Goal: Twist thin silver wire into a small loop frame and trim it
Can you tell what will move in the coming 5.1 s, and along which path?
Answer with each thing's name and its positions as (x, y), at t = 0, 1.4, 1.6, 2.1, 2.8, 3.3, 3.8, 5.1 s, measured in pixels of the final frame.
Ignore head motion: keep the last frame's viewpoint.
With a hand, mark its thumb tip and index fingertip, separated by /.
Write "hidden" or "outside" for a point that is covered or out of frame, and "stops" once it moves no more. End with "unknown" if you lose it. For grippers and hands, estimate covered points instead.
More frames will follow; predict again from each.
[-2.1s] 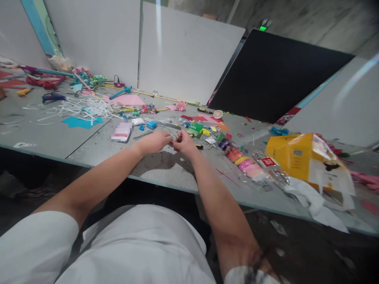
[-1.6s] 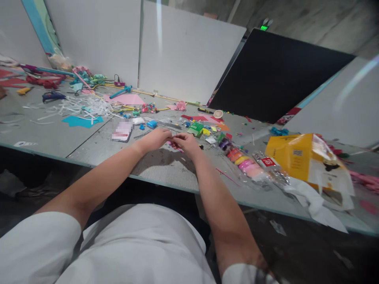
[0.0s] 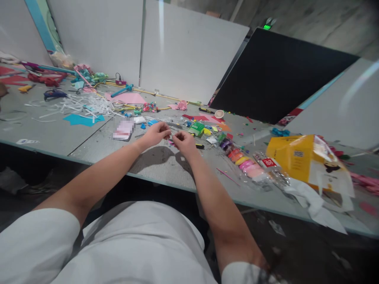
thin silver wire: (172, 134) (166, 147) (165, 147) (166, 145) (172, 140) (175, 127) (176, 129) (172, 132)
left hand: (171, 131)/(168, 132) (119, 122)/(120, 125) (107, 130)/(108, 130) (145, 136)/(144, 134) (144, 129)/(143, 130) (174, 123)/(169, 121) (177, 128)/(170, 126) (173, 126)/(168, 126)
right hand: (169, 136)/(174, 138) (161, 148)/(167, 147) (161, 148)/(166, 147) (164, 145)/(168, 146) (168, 136)/(173, 139) (178, 124)/(178, 131) (177, 124)/(176, 129) (171, 134)/(174, 136)

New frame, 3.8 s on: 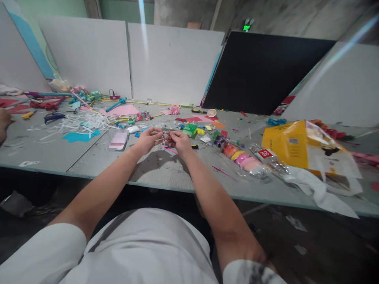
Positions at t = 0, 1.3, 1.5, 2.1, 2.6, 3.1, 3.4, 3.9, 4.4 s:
left hand: (166, 133)/(160, 132) (163, 131)/(159, 132) (162, 131)/(158, 131) (165, 132)/(160, 132) (166, 134)/(161, 132) (165, 136)/(161, 134) (165, 137)/(165, 135) (167, 137)/(165, 137) (171, 144)/(167, 143)
right hand: (166, 129)/(167, 134) (162, 139)/(166, 141) (165, 135)/(168, 138) (172, 128)/(172, 133) (171, 128)/(173, 133) (170, 129)/(172, 132) (170, 129)/(173, 133) (170, 128)/(174, 134) (167, 132)/(171, 136)

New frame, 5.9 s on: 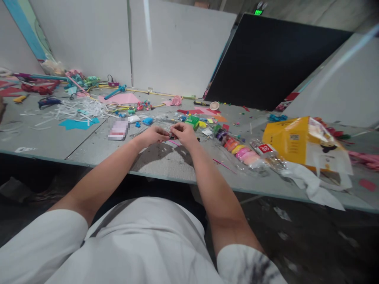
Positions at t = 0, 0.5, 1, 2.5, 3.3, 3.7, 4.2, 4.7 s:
left hand: (171, 139)/(169, 136) (171, 137)/(164, 134) (172, 136)/(164, 134) (169, 135)/(171, 125) (171, 129)/(168, 130) (172, 129)/(168, 133) (168, 126)/(167, 129) (171, 126)/(168, 128)
right hand: (167, 128)/(171, 130) (169, 127)/(172, 127) (169, 128)/(172, 127) (168, 127)/(173, 128) (168, 126)/(173, 128) (168, 127)/(174, 129) (174, 122)/(179, 124) (176, 121)/(181, 123)

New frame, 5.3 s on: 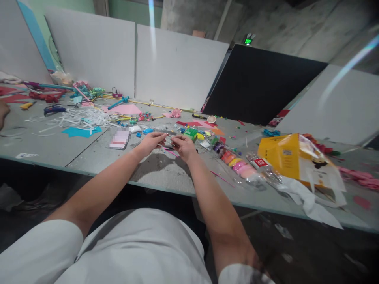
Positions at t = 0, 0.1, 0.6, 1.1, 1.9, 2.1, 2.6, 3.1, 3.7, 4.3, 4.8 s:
left hand: (171, 134)/(168, 138) (170, 134)/(167, 136) (170, 134)/(165, 137) (170, 137)/(166, 138) (170, 139)/(165, 139) (170, 143)/(167, 141) stops

